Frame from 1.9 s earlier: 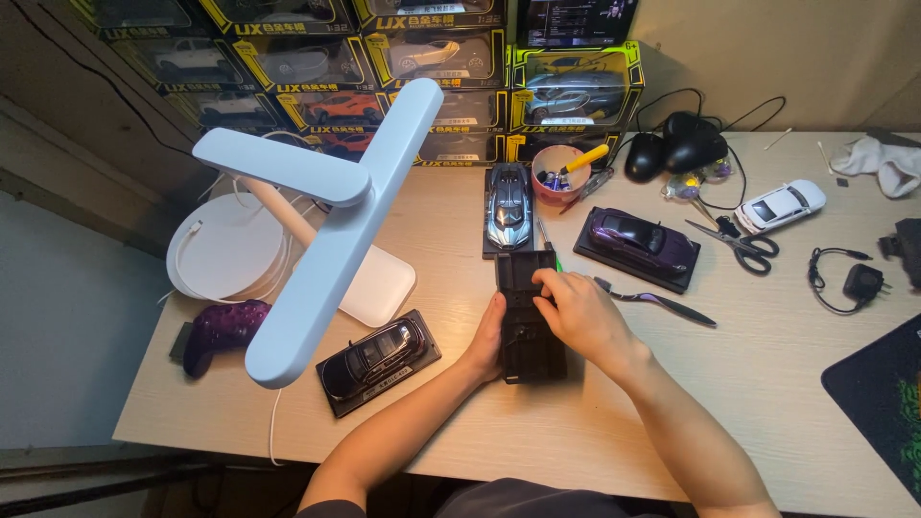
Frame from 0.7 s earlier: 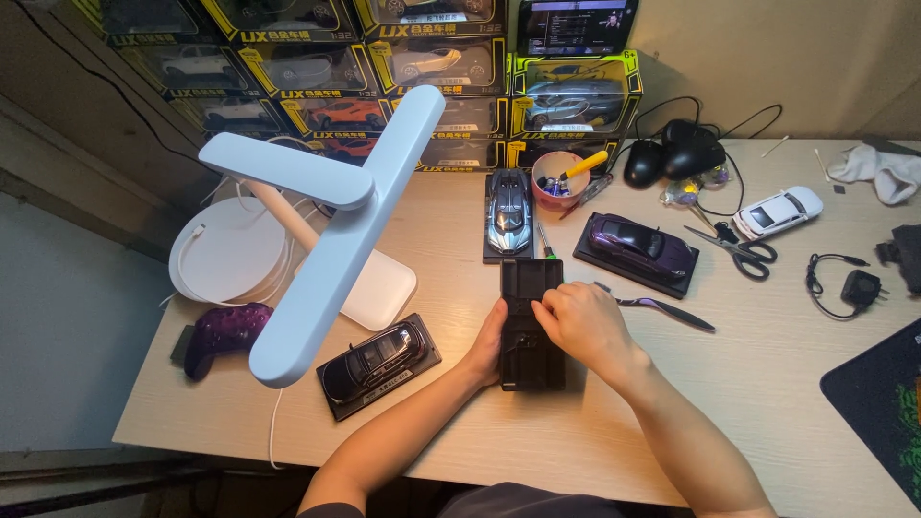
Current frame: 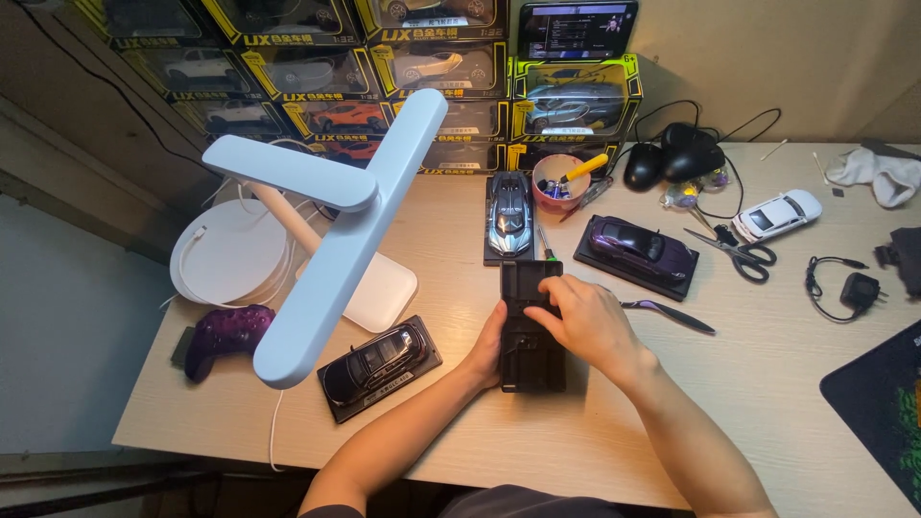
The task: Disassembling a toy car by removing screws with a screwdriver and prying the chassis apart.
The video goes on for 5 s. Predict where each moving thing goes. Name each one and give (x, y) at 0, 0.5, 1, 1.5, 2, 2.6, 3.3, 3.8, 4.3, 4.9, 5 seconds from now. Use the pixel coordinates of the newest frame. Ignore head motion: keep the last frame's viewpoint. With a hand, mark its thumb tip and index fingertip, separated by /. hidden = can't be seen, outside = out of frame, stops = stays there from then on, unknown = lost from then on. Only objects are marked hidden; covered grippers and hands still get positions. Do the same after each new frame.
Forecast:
left hand: (506, 299)/(536, 298) (509, 301)/(540, 303) (503, 299)/(540, 302) (512, 303)/(537, 296) (514, 306)/(533, 292) (511, 303)/(538, 294) (511, 306)/(537, 298) (504, 295)/(543, 304) (491, 288)/(529, 294) (455, 297)/(491, 300) (453, 295)/(489, 298)
right hand: (532, 312)/(543, 295) (537, 320)/(543, 313) (536, 317)/(528, 297) (539, 314)/(560, 320) (543, 317)/(563, 320) (540, 312)/(558, 315) (538, 318)/(558, 314) (541, 316)/(544, 309) (543, 316)/(558, 316) (542, 316)/(558, 313) (541, 311)/(564, 320)

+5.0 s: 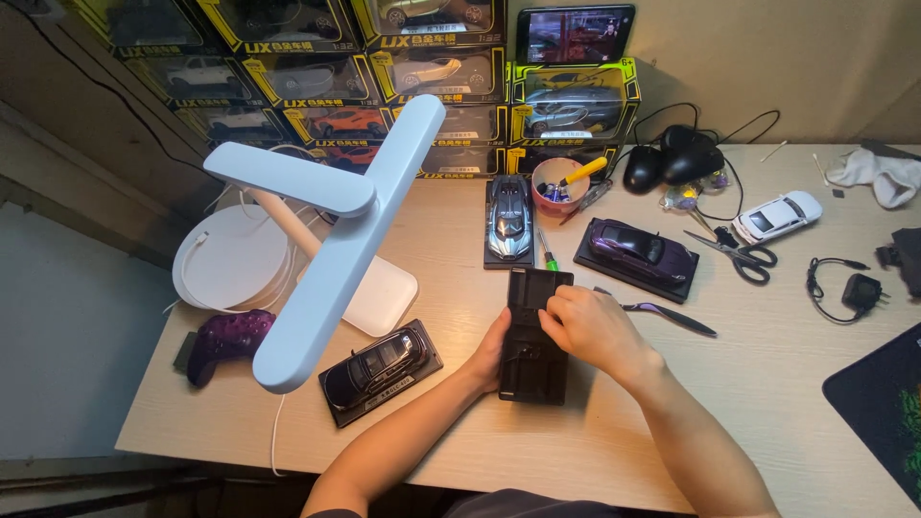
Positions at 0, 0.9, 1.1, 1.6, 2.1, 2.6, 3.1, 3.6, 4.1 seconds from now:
blue toy car on black display base: (535, 337) (531, 341) (525, 343) (521, 325) (507, 302) (447, 227) (455, 227) stops
black toy car on black display base: (378, 371) (378, 371) (378, 371) (378, 371) (378, 371) (378, 371) (378, 371) (386, 370) (397, 361)
left hand: (452, 301)/(488, 303) (444, 305)/(483, 303) (440, 306)/(478, 303) (480, 289)/(524, 283) (479, 284)/(507, 276) (452, 208)/(423, 202) (480, 207)/(440, 195) (411, 380)/(372, 345) (414, 378)/(387, 355)
right hand: (540, 316)/(563, 325) (549, 329)/(556, 323) (539, 332)/(561, 325) (522, 307)/(536, 303) (543, 306)/(553, 287) (687, 304)/(697, 290) (671, 312)/(678, 297) (675, 335)/(683, 313) (642, 349)/(650, 319)

